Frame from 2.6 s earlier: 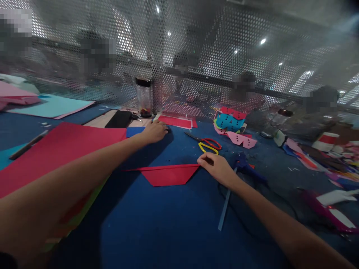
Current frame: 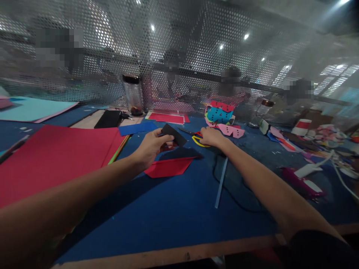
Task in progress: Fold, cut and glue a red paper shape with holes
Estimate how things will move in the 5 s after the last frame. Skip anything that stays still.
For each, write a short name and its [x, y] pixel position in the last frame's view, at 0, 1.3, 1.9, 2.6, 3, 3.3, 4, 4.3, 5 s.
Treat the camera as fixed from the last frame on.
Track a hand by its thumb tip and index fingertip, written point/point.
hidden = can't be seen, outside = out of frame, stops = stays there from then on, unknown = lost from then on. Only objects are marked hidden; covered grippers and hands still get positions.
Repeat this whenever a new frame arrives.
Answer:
black paper piece: [174, 135] [168, 133] [178, 141] [163, 134] [156, 139] stops
scissors with red and yellow handles: [196, 137] hidden [195, 135] [197, 140] [192, 155] [192, 158] [190, 161] stops
left hand: [175, 138]/[172, 135] [174, 137]/[170, 137] [183, 145]/[181, 142] [174, 140]/[171, 140] [168, 146]/[166, 144] [166, 146]/[164, 144] [165, 146]/[165, 144] stops

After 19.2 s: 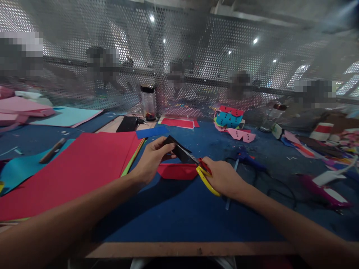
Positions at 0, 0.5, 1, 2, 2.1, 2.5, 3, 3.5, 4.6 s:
left hand: [177, 144]/[178, 145] [177, 144]/[178, 145] [179, 146]/[178, 148] [180, 148]/[179, 150] stops

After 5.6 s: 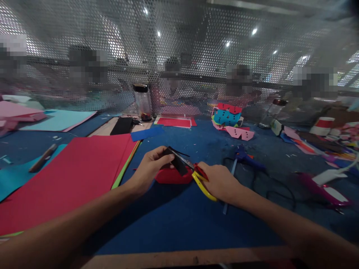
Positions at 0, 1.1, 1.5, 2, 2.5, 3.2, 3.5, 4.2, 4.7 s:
black paper piece: [177, 161] [177, 161] [177, 162] [177, 161] [177, 163] [177, 162] [168, 150] [196, 149] [196, 149]
scissors with red and yellow handles: [194, 170] [195, 170] [195, 170] [194, 169] [194, 169] [194, 168] [200, 157] stops
left hand: [175, 155]/[175, 158] [176, 156]/[176, 157] [177, 156]/[176, 156] [176, 154]/[176, 156] [176, 154]/[176, 157] [176, 153]/[177, 156] [172, 146]/[173, 146] [174, 160]/[178, 159] [175, 162]/[176, 164]
right hand: [198, 177]/[199, 172] [199, 176]/[199, 171] [200, 176]/[200, 172] [198, 177]/[199, 172] [197, 177]/[198, 172] [198, 175]/[199, 172] [204, 166]/[204, 165] stops

